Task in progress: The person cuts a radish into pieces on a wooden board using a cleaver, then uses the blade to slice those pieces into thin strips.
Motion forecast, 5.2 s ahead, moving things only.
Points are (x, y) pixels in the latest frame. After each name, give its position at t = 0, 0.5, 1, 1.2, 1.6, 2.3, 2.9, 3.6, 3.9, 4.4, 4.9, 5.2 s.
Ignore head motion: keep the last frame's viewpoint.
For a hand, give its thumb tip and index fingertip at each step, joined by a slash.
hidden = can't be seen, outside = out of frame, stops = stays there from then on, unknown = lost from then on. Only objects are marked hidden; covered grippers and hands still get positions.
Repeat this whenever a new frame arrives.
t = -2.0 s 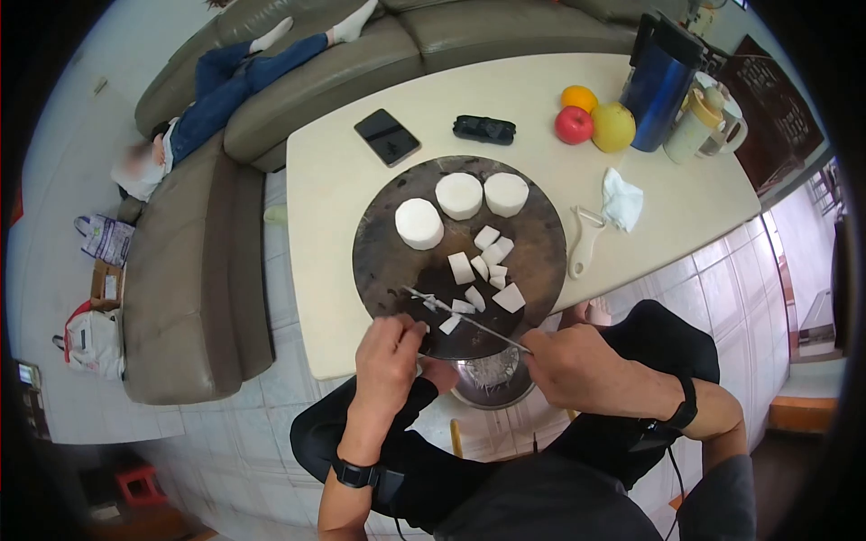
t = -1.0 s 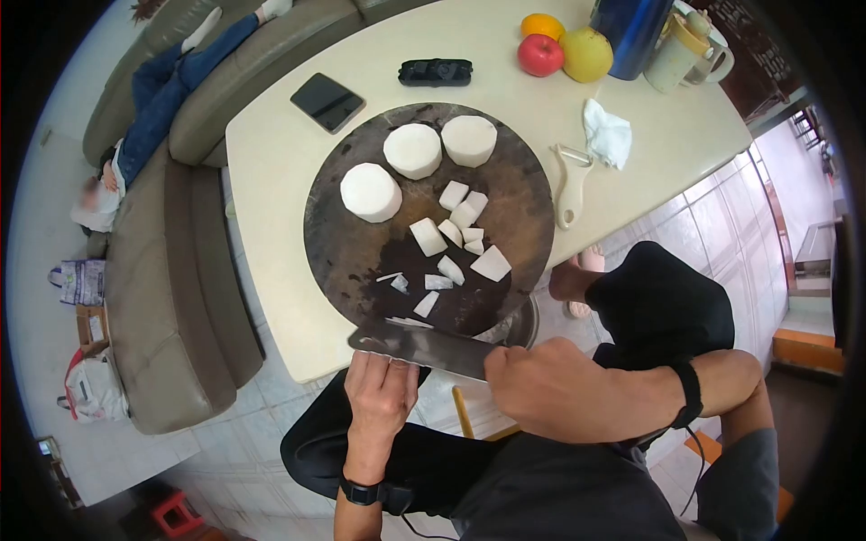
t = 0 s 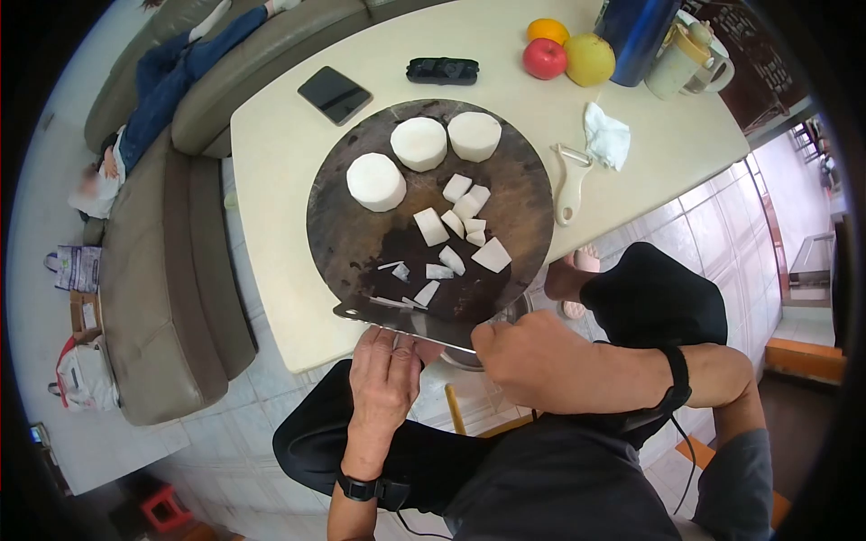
steel cleaver with black handle: (417, 323) (417, 336) (428, 337) (419, 339) (425, 334) (430, 294) (450, 271) (455, 273) (455, 277) (462, 270) (459, 276) (454, 278)
thin white radish slice: hidden hidden hidden hidden hidden (416, 305) (399, 281) stops
small translucent radish slice: (401, 272) (401, 272) (401, 272) (401, 272) (401, 272) (401, 272) (401, 272) (401, 272) (399, 268) (388, 266) (378, 263) (370, 265)
left hand: (407, 350)/(408, 334) (410, 354)/(409, 335) (409, 355)/(409, 339) (410, 354)/(409, 338) (407, 350)/(407, 336) (406, 320)/(403, 305) (389, 280)/(386, 272) (377, 275)/(375, 269) (403, 277)/(399, 267) (397, 274)/(393, 267) (377, 263)/(373, 255) (370, 272)/(362, 256)
right hand: (503, 364)/(498, 350) (509, 374)/(503, 357) (525, 369)/(519, 354) (510, 371)/(506, 359) (522, 370)/(513, 349) (522, 347)/(519, 331) (534, 328)/(539, 316) (537, 329)/(543, 318) (539, 331)/(544, 319) (544, 328)/(549, 314) (540, 336)/(549, 319) (535, 335)/(544, 321)

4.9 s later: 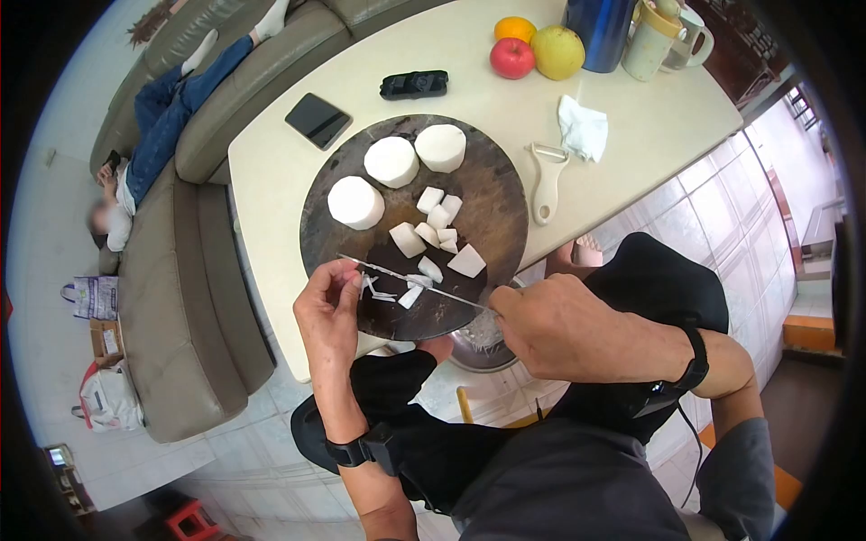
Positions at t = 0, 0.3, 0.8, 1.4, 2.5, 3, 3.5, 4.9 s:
steel cleaver with black handle: (425, 285) (420, 288) (426, 292) (423, 289) (434, 317) (421, 345) (408, 337) (375, 297)
left hand: (360, 278)/(356, 271) (355, 287)/(346, 273) (362, 287)/(350, 269) (350, 287)/(344, 271) (381, 350)/(384, 323) (382, 363)/(386, 346) (386, 362)/(385, 350) (313, 317)/(310, 293)
right hand: (507, 337)/(516, 320) (502, 337)/(511, 322) (508, 337)/(514, 323) (505, 336)/(512, 322) (521, 354)/(520, 338) (523, 364)/(511, 347) (510, 360)/(500, 343) (433, 340)/(459, 350)

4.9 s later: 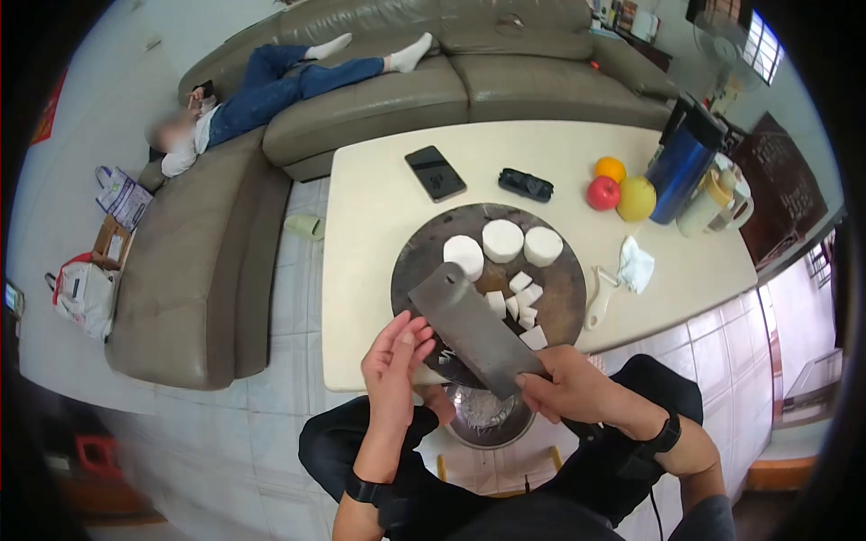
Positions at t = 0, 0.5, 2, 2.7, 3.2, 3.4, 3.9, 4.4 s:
steel cleaver with black handle: (482, 335) (497, 333) (516, 367) (505, 382) (495, 383) (503, 381) (496, 378) (511, 386)
left hand: (407, 333)/(406, 313) (423, 329)/(434, 315) (457, 392)/(475, 375) (457, 400)/(468, 384) (455, 403)/(468, 385) (456, 401)/(468, 384) (457, 404)/(465, 389) (456, 407)/(464, 392)
right hand: (519, 381)/(532, 395) (530, 374)/(535, 394) (565, 402)/(570, 396) (577, 417)/(575, 397) (566, 416)/(564, 399) (573, 415)/(572, 396) (564, 413)/(565, 394) (579, 409)/(578, 392)

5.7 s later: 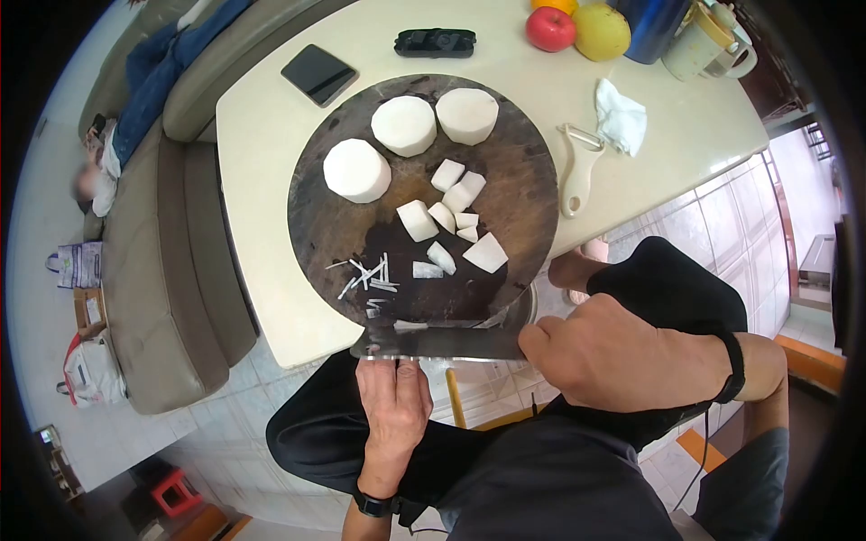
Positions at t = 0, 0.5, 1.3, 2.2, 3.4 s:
steel cleaver with black handle: (449, 342) (458, 347) (457, 342) (400, 288) (446, 202)
left hand: (407, 367)/(410, 345) (413, 371)/(410, 345) (405, 366)/(404, 346) (325, 311)/(328, 283) (370, 324)/(324, 262)
right hand: (561, 363)/(560, 347) (562, 373)/(563, 353) (569, 357)/(563, 343) (482, 339)/(519, 360) (486, 271)/(496, 289)

